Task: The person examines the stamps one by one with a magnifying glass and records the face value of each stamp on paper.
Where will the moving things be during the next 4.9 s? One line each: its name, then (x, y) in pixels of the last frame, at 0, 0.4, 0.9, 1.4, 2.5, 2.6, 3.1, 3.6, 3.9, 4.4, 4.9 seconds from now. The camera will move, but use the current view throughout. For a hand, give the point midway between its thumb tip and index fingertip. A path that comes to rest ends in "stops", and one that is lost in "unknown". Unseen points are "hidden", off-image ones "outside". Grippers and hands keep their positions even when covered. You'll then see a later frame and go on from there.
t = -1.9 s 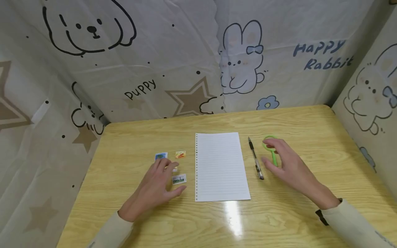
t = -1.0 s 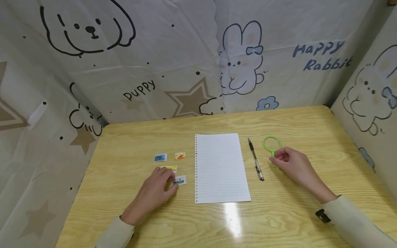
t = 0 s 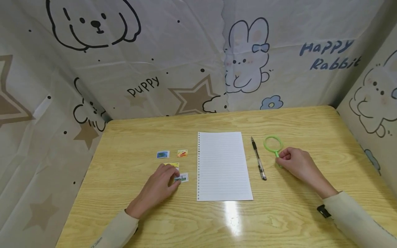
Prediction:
green magnifying glass: (275, 150) (272, 151) (269, 150) (259, 153) (234, 163) (234, 163) (233, 162) (233, 160) (228, 165) (220, 170) (213, 173)
right hand: (276, 158) (275, 159) (270, 157) (262, 159) (242, 162) (241, 162) (241, 161) (241, 160) (238, 164) (231, 169) (223, 173)

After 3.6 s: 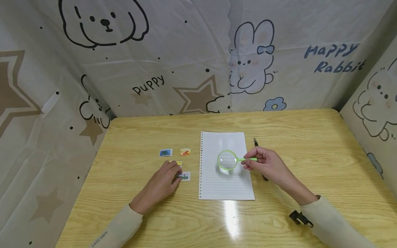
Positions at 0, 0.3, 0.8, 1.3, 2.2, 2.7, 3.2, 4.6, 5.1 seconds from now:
green magnifying glass: (236, 160) (231, 164) (223, 169) (216, 172) (206, 176) (201, 177) (197, 178) (207, 171) (225, 166)
right hand: (243, 160) (241, 164) (233, 169) (226, 173) (213, 179) (209, 181) (206, 182) (212, 178) (228, 174)

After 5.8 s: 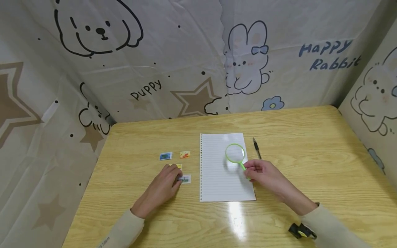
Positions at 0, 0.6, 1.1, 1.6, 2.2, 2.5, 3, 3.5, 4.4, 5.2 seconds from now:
green magnifying glass: (239, 161) (254, 155) (269, 153) (277, 152) (279, 152) (279, 153) (278, 153) (278, 153) (276, 150) (276, 150)
left hand: (182, 177) (182, 177) (182, 178) (182, 178) (182, 177) (182, 177) (182, 177) (192, 172) (202, 170) (206, 169)
right hand: (242, 169) (254, 164) (267, 163) (275, 160) (277, 159) (277, 160) (277, 162) (278, 162) (262, 154) (255, 156)

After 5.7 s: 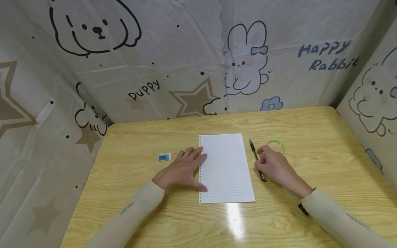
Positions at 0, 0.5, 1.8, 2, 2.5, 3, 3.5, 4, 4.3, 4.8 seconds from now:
black and clear pen: (257, 160) (256, 159) (274, 137) (276, 140) (255, 140) (238, 134) (227, 133) stops
right hand: (255, 156) (251, 151) (254, 140) (253, 141) (236, 140) (221, 135) (213, 136) stops

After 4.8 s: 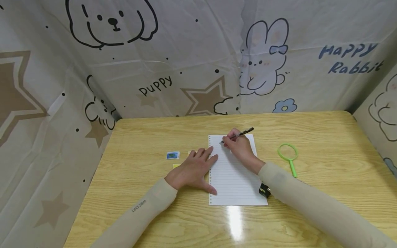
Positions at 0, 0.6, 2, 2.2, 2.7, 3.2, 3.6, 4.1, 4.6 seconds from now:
black and clear pen: (238, 136) (238, 135) (242, 134) (241, 135) (240, 138) (241, 138) (245, 137) (253, 138) (259, 141)
right hand: (224, 138) (225, 139) (226, 136) (227, 134) (231, 134) (234, 131) (237, 134) (244, 135) (252, 137)

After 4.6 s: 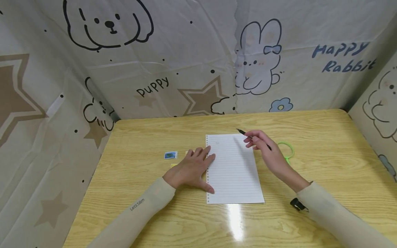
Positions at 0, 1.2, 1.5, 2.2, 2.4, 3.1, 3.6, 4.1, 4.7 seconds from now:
black and clear pen: (255, 139) (267, 149) (268, 152) (264, 156) (264, 157) stops
left hand: (214, 172) (214, 172) (214, 172) (214, 172) (214, 172) (214, 172) (215, 170) (211, 168) (206, 165)
right hand: (248, 135) (257, 154) (258, 157) (255, 162) (256, 163) (256, 164) (257, 164) (262, 158) (278, 160)

